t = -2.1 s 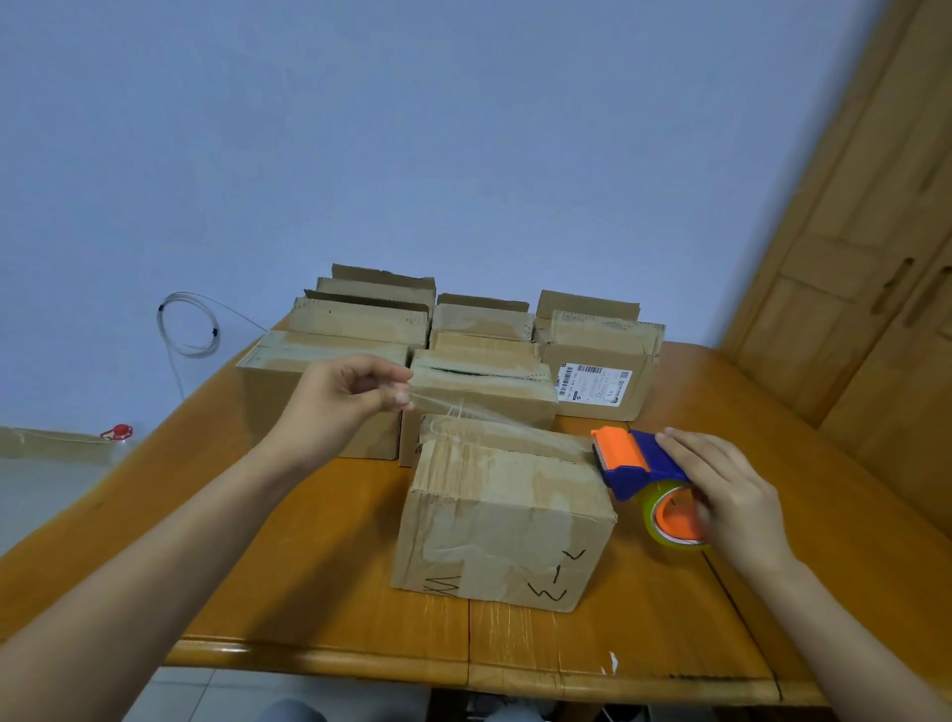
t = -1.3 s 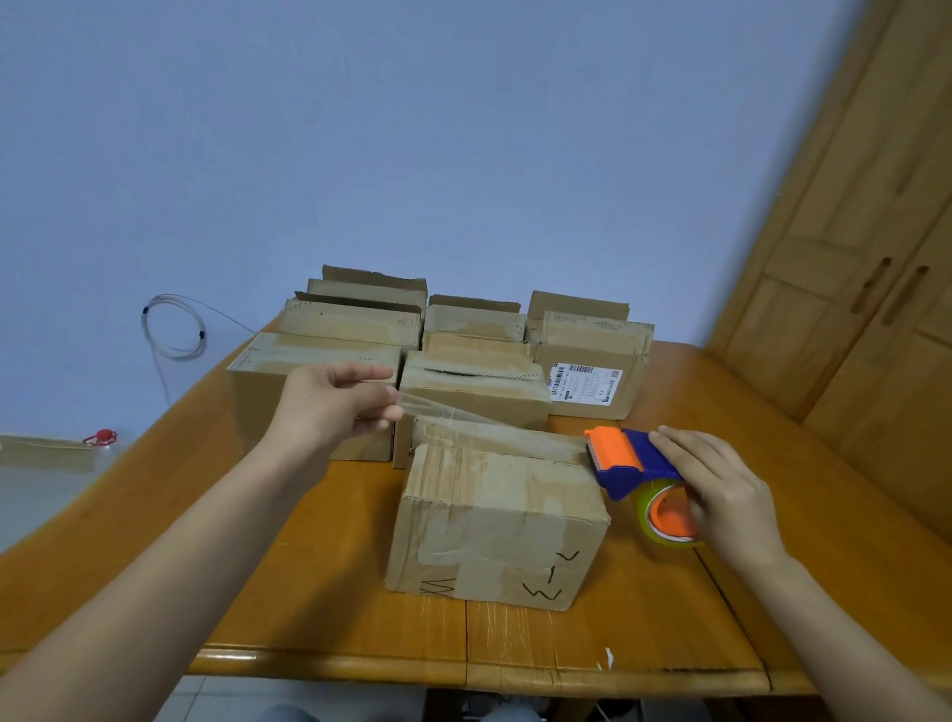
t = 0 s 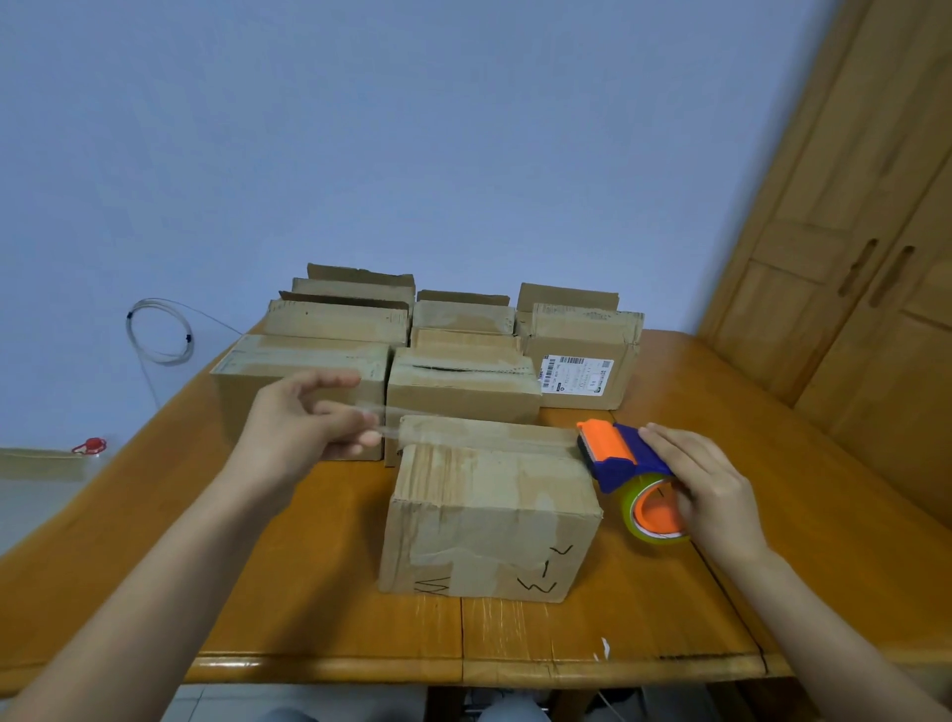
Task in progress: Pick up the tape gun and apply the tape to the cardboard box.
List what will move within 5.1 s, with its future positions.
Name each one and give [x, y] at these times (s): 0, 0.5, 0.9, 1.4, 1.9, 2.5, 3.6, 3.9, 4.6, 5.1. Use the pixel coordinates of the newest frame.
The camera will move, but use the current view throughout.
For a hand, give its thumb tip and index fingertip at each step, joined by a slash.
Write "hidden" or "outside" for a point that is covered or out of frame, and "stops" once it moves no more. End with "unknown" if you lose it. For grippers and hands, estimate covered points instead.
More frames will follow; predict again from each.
blue and orange tape gun: [637, 472] [631, 479] [626, 484] [629, 487] [625, 484] [616, 496] [549, 513] [563, 533] [576, 554] [565, 536]
cardboard box with black handwritten marks: [489, 508] [489, 508] [489, 508] [489, 508] [491, 505] [485, 510] [410, 505] stops
left hand: [373, 418]/[361, 378] [371, 448]/[361, 410] [380, 460]/[369, 426] [399, 500]/[394, 478] [393, 452]/[416, 432] [383, 454]/[420, 443] [490, 445]/[503, 417] [490, 446]/[503, 418] [490, 447]/[503, 417] [501, 440]/[501, 422]
right hand: [648, 491]/[645, 427] [649, 499]/[644, 433] [656, 505]/[644, 442] [662, 514]/[644, 446] [660, 514]/[644, 452] [637, 518]/[635, 456] [572, 552]/[558, 467] [578, 579]/[568, 490] [603, 596]/[574, 504] [594, 560]/[552, 486]

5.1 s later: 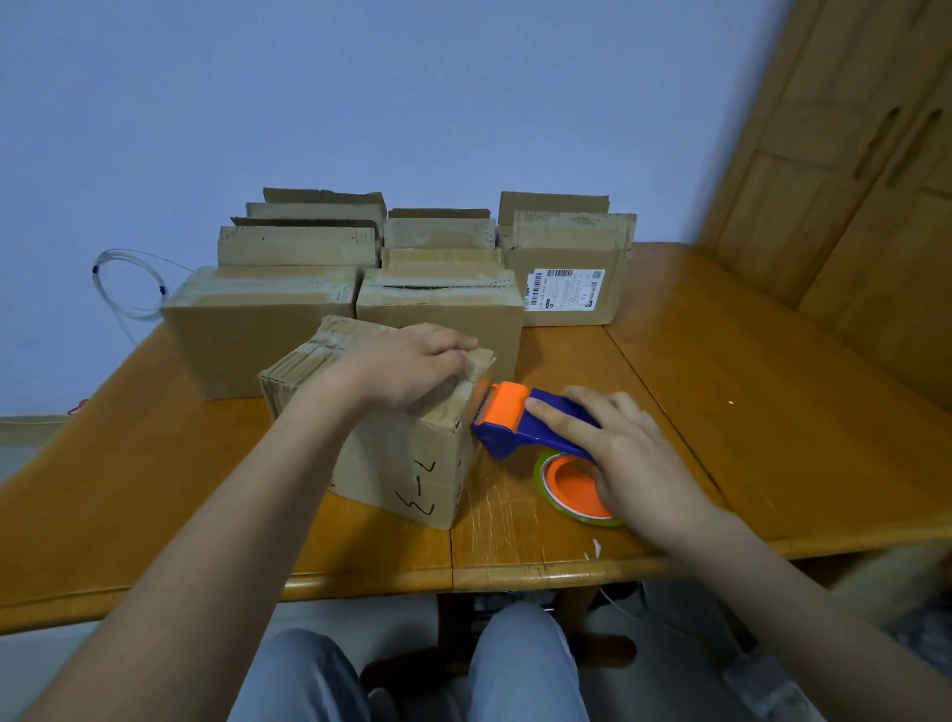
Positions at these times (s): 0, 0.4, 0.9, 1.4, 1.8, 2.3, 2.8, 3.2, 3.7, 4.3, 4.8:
blue and orange tape gun: [550, 444] [552, 432] [567, 451] [585, 445] [596, 430] [591, 413] [582, 359] [561, 348] [575, 325] [558, 325] [546, 320]
cardboard box with black handwritten marks: [381, 423] [380, 421] [379, 421] [385, 421] [388, 426] [385, 427] [389, 462] [394, 483] [408, 475] stops
left hand: [476, 349]/[478, 333] [490, 369]/[481, 339] [487, 375]/[480, 337] [492, 395]/[476, 338] [457, 327]/[455, 303] [445, 436]/[462, 372] [474, 407]/[455, 349] [471, 412]/[444, 334] [466, 318]/[428, 279] [486, 268]/[487, 224] [462, 258]/[454, 256]
right hand: [582, 466]/[534, 394] [584, 471]/[538, 392] [588, 456]/[533, 405] [618, 447]/[584, 377] [642, 437]/[600, 355] [641, 422]/[597, 341] [618, 355]/[582, 277] [588, 345]/[554, 271] [609, 325]/[545, 252] [564, 354]/[536, 284] [553, 338]/[525, 280]

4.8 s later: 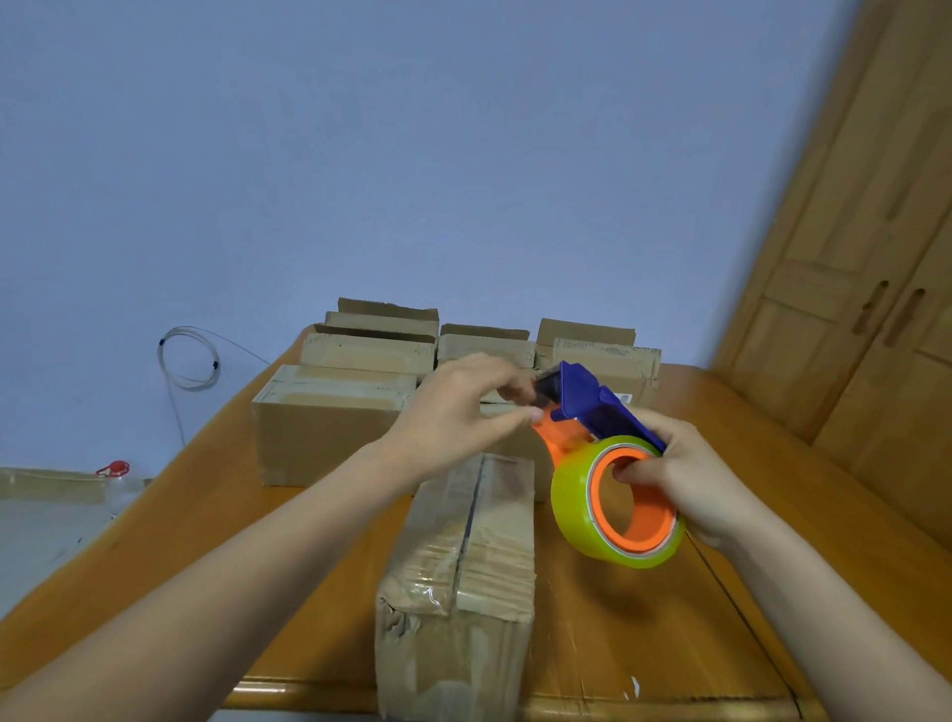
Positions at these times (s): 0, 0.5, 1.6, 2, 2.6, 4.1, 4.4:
blue and orange tape gun: [602, 459] [601, 451] [638, 467] [641, 469] [637, 462] [596, 516] [594, 515]
left hand: [546, 410]/[533, 402] [546, 428]/[530, 404] [447, 422]/[450, 427] [419, 423]/[421, 419] [412, 428]/[419, 424] [437, 473]/[437, 467] [414, 508]/[431, 486]
right hand: [607, 474]/[587, 424] [605, 464]/[584, 407] [677, 473]/[616, 416] [674, 489]/[622, 423] [660, 486]/[624, 418] [617, 541]/[585, 471] [617, 542]/[582, 470]

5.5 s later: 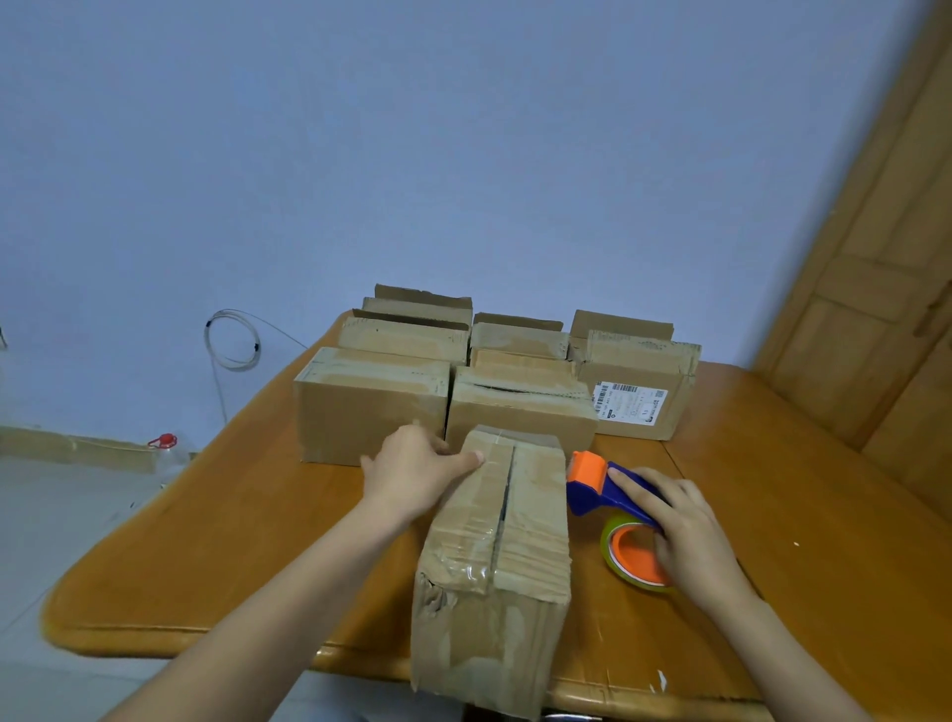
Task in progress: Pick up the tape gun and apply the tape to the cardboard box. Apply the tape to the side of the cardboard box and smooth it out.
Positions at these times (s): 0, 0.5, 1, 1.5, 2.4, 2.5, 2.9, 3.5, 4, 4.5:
blue and orange tape gun: [620, 512] [604, 519] [565, 557] [574, 557] [620, 550] [629, 563] [619, 561] [625, 546] stops
cardboard box with black handwritten marks: [494, 566] [470, 578] [419, 530] [419, 518] [416, 514] stops
left hand: [489, 453]/[458, 476] [591, 530]/[527, 434] [473, 501]/[511, 436] [538, 471]/[509, 450] [531, 470]/[503, 449] [525, 481]/[500, 456] [502, 508]/[486, 475] [495, 517]/[495, 455] [498, 524]/[501, 447] [496, 529]/[500, 448]
right hand: [645, 547]/[615, 470] [631, 548]/[602, 475] [588, 597]/[574, 508] [605, 568]/[575, 485] [641, 526]/[583, 480] [652, 545]/[591, 493] [619, 561]/[610, 532] [523, 525]/[518, 447] [496, 546]/[501, 462] [523, 509]/[526, 452]

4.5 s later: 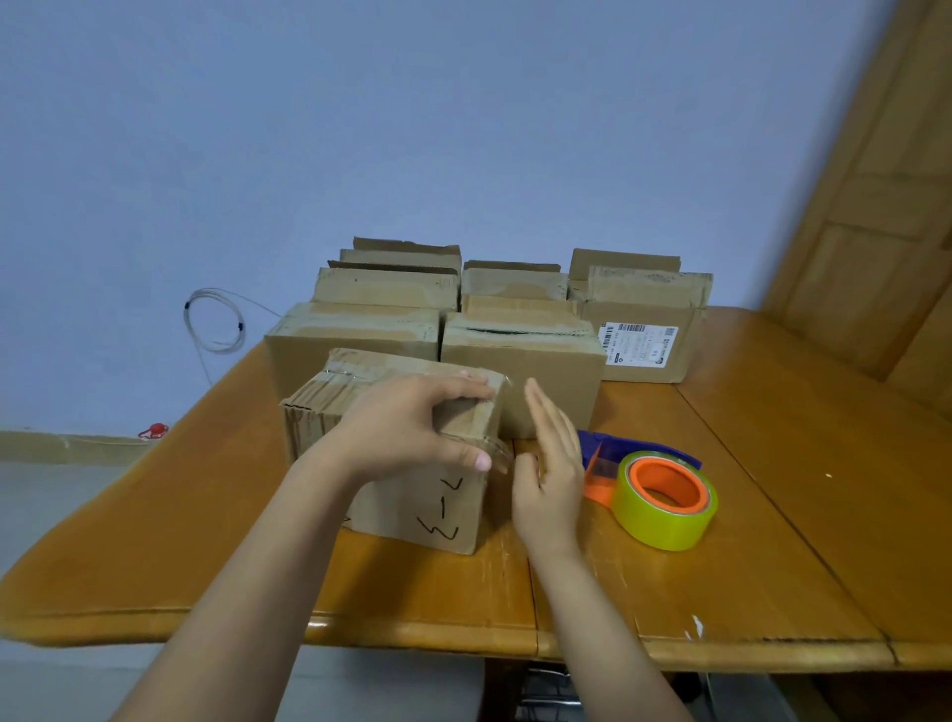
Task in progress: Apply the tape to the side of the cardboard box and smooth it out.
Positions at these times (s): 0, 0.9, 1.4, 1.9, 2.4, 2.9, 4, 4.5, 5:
right hand: [528, 451]/[528, 388] [509, 389]/[496, 390] [509, 398]/[504, 376] [522, 435]/[513, 388] [494, 460]/[488, 439] [487, 462]/[487, 435] [491, 457]/[488, 455] [482, 421]/[503, 333] [475, 437]/[478, 379]

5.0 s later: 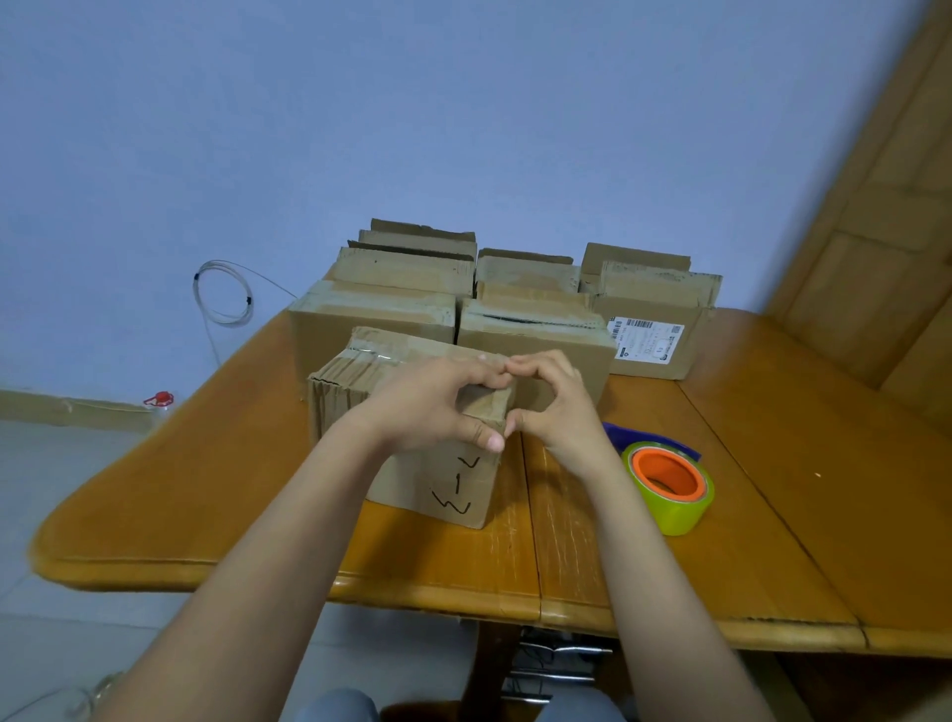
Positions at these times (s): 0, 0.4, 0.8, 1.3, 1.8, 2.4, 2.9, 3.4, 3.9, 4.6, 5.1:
blue and orange tape gun: [657, 476] [657, 476] [657, 476] [657, 476] [657, 476] [657, 476] [657, 476] [657, 476] [642, 468] [655, 314] [626, 323]
cardboard box with black handwritten marks: [415, 427] [416, 424] [477, 433] [485, 447] [492, 456] [497, 467] [495, 470] [507, 460] [512, 456] [520, 458] [520, 458]
left hand: [512, 447]/[512, 373] [534, 414]/[510, 395] [514, 475]/[559, 453] [514, 417]/[529, 397] [509, 430]/[486, 370] [533, 392]/[506, 347] [534, 392]/[507, 349] [556, 429]/[562, 378] [567, 445]/[567, 383] [596, 300]/[577, 231] [566, 271]/[560, 244]
right hand: [494, 418]/[498, 364] [499, 402]/[502, 374] [531, 450]/[558, 435] [524, 438]/[521, 416] [491, 414]/[481, 379] [524, 364]/[521, 351] [529, 367]/[518, 355] [666, 445]/[657, 408] [646, 457]/[619, 443] [684, 318]/[649, 263] [648, 325]/[619, 271]

